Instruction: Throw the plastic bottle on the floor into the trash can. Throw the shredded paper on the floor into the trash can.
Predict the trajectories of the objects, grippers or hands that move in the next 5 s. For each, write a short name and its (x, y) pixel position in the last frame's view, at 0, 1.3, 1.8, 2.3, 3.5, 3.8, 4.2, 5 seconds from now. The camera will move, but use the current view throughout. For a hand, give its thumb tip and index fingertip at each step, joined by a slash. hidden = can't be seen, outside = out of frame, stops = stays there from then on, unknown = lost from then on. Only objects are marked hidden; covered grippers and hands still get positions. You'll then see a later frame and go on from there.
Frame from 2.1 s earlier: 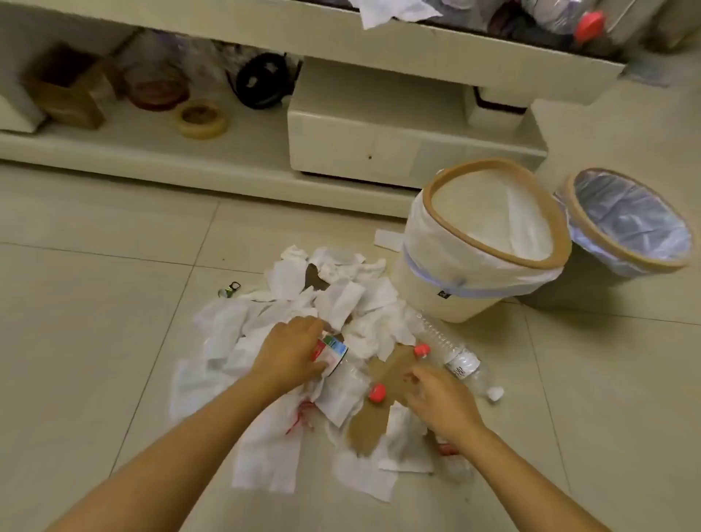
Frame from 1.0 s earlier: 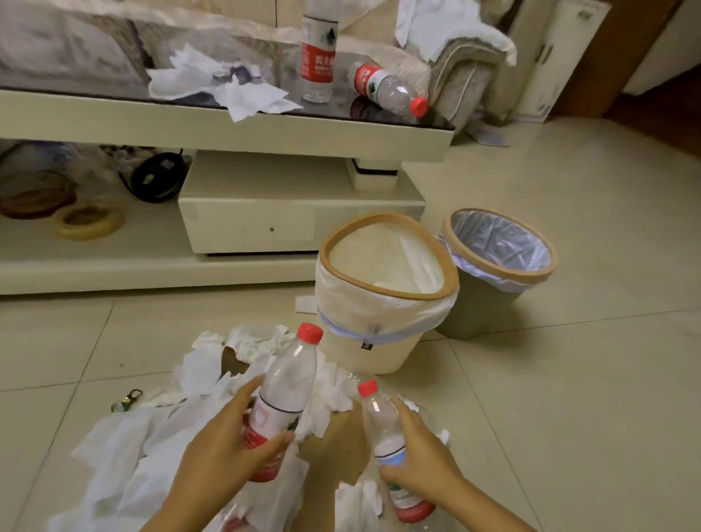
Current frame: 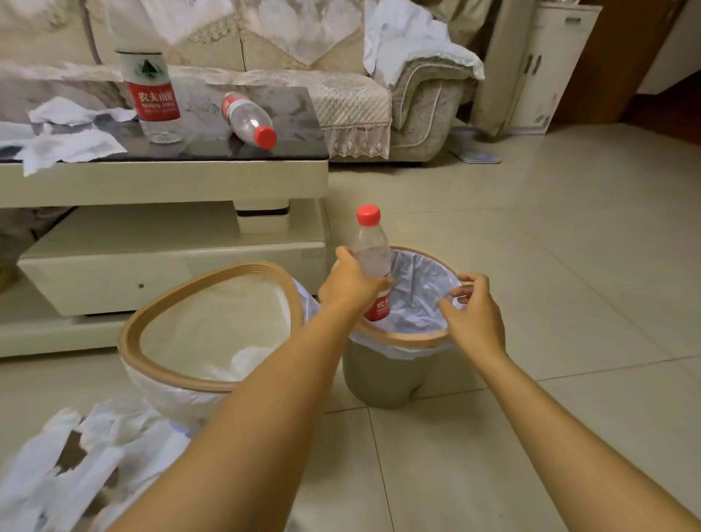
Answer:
clear bottle with white cap: hidden (276, 519) hidden hidden (371, 294) stops
left hand: (394, 277)/(356, 259) outside unknown
right hand: (443, 300)/(459, 280) outside/(253, 521) unknown

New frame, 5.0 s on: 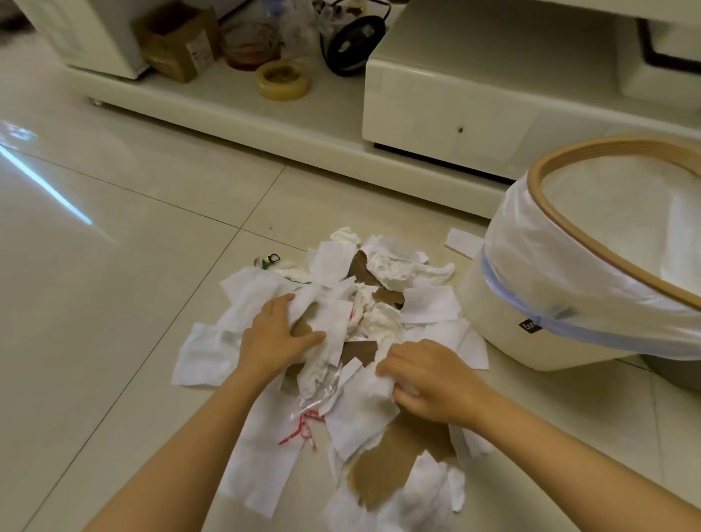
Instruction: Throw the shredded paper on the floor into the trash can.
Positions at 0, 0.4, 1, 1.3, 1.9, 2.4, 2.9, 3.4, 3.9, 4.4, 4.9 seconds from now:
bunch of white paper with large cardboard piece: (350, 378) (356, 383) (336, 370) (361, 365) (388, 383) (368, 357) (552, 187) outside (639, 169) (624, 247) (624, 247)
left hand: (324, 332)/(294, 296) (341, 348)/(305, 301) (288, 309)/(283, 290) (316, 318)/(314, 282) (375, 439)/(363, 337) (342, 353)/(346, 325) (540, 169)/(535, 128) outside outside/(653, 111) (663, 117)/(629, 84) (371, 341)/(349, 294)
right hand: (396, 384)/(382, 376) (386, 416)/(382, 420) (361, 392)/(365, 370) (399, 386)/(397, 362) (415, 409)/(415, 336) (404, 380)/(411, 351) (686, 216)/outside outside outside outside (416, 379)/(401, 325)

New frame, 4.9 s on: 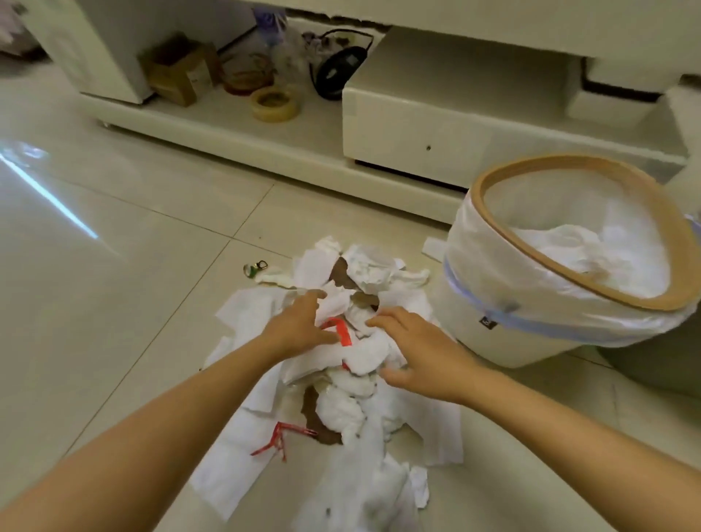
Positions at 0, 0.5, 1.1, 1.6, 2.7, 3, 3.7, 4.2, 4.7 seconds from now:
bunch of white paper with red strip: (345, 324) (346, 325) (342, 342) (379, 240) (561, 240) stops
white tissue sheet: hidden hidden hidden hidden hidden (516, 235) (498, 238) (506, 169) (460, 195)
left hand: (343, 337)/(325, 296) (343, 343)/(321, 301) (335, 350)/(320, 342) (373, 268)/(366, 189) (428, 169)/(421, 145) (352, 281)/(345, 240) (351, 316)/(336, 265) (357, 327)/(355, 270) (355, 315)/(355, 283)
right hand: (376, 368)/(365, 320) (353, 339)/(358, 282) (370, 349)/(361, 324) (396, 274)/(404, 231) (623, 176)/(612, 162) (405, 298)/(396, 279) (487, 222)/(496, 207) (501, 204)/(503, 185) (489, 200)/(492, 190)

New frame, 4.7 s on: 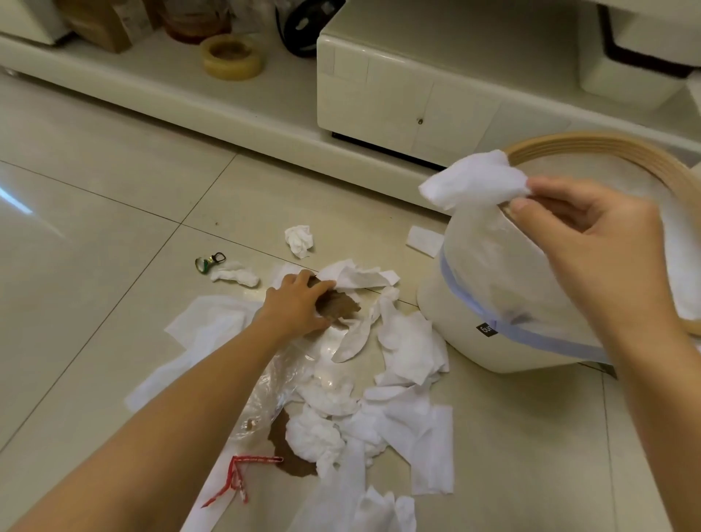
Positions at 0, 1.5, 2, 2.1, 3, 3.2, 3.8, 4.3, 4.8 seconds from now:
white tissue sheet: (473, 183) (542, 207) (542, 207) (542, 207) hidden hidden hidden hidden hidden
bunch of white paper with small cardboard scrap: (356, 307) (371, 327) (390, 295) (405, 282) (658, 156) (659, 181) (611, 228) (586, 248) (586, 248)
left hand: (332, 318)/(333, 279) (351, 331)/(353, 314) (360, 280)/(372, 243) (367, 262)/(379, 221) (674, 155)/(668, 92) (645, 180)/(629, 148) (546, 249)/(536, 237) (569, 174)/(569, 159) (337, 326)/(325, 287)
right hand: (518, 194)/(519, 179) (408, 365)/(397, 363) (444, 337)/(438, 332) (463, 318)/(454, 309) (700, 202)/outside outside (580, 276)/(561, 284) (637, 203)/(623, 170) (382, 370)/(342, 315)

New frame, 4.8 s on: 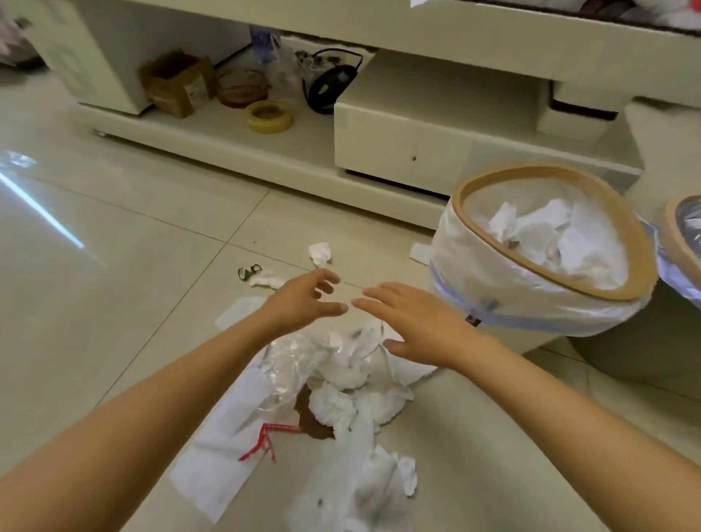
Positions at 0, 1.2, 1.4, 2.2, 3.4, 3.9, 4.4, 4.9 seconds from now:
bunch of crumpled tissue and clear plastic: (334, 375) (345, 393) (349, 395) (353, 360) (523, 143) (543, 222) (508, 259) (499, 277)
left hand: (348, 307)/(340, 282) (326, 407)/(331, 365) (321, 392)/(329, 368) (316, 368)/(322, 354) (576, 76)/(584, 33) (559, 197)/(557, 170) (500, 235)/(503, 181) (492, 268)/(494, 267)
right hand: (381, 337)/(351, 295) (411, 369)/(402, 373) (403, 386)/(391, 387) (358, 342)/(360, 327) (551, 218)/(556, 206) (661, 206)/(643, 166) (519, 247)/(507, 237) (489, 319)/(494, 313)

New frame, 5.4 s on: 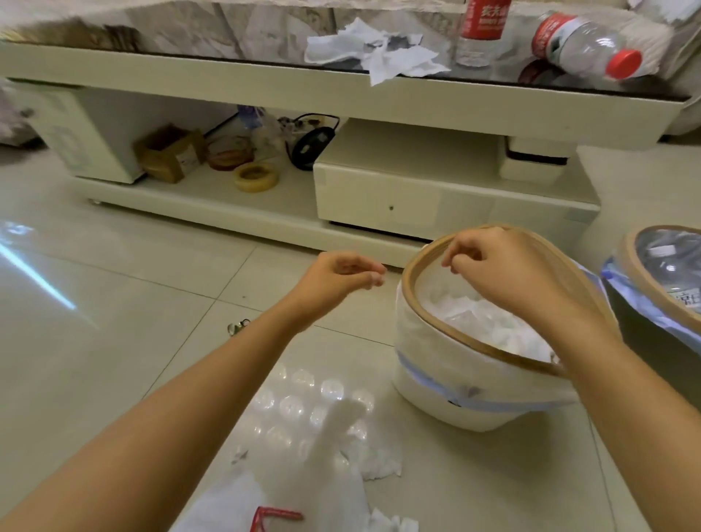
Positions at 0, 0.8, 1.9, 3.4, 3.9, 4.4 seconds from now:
small green metal clip: (238, 327) (238, 327) hidden (241, 404) hidden hidden
small twisted tissue scrap: (255, 337) (255, 337) (261, 332) (256, 401) hidden hidden
flat white paper strip: (404, 296) (404, 296) (409, 295) (313, 399) hidden hidden
left hand: (378, 277)/(385, 271) (301, 351)/(301, 341) (278, 337)/(251, 309) (258, 409)/(258, 395) outside/(343, 503) outside/(343, 494)
right hand: (456, 255)/(439, 267) (390, 371)/(392, 363) (386, 319)/(398, 308) (318, 413)/(311, 405) (371, 516)/(371, 519) outside/(342, 455)

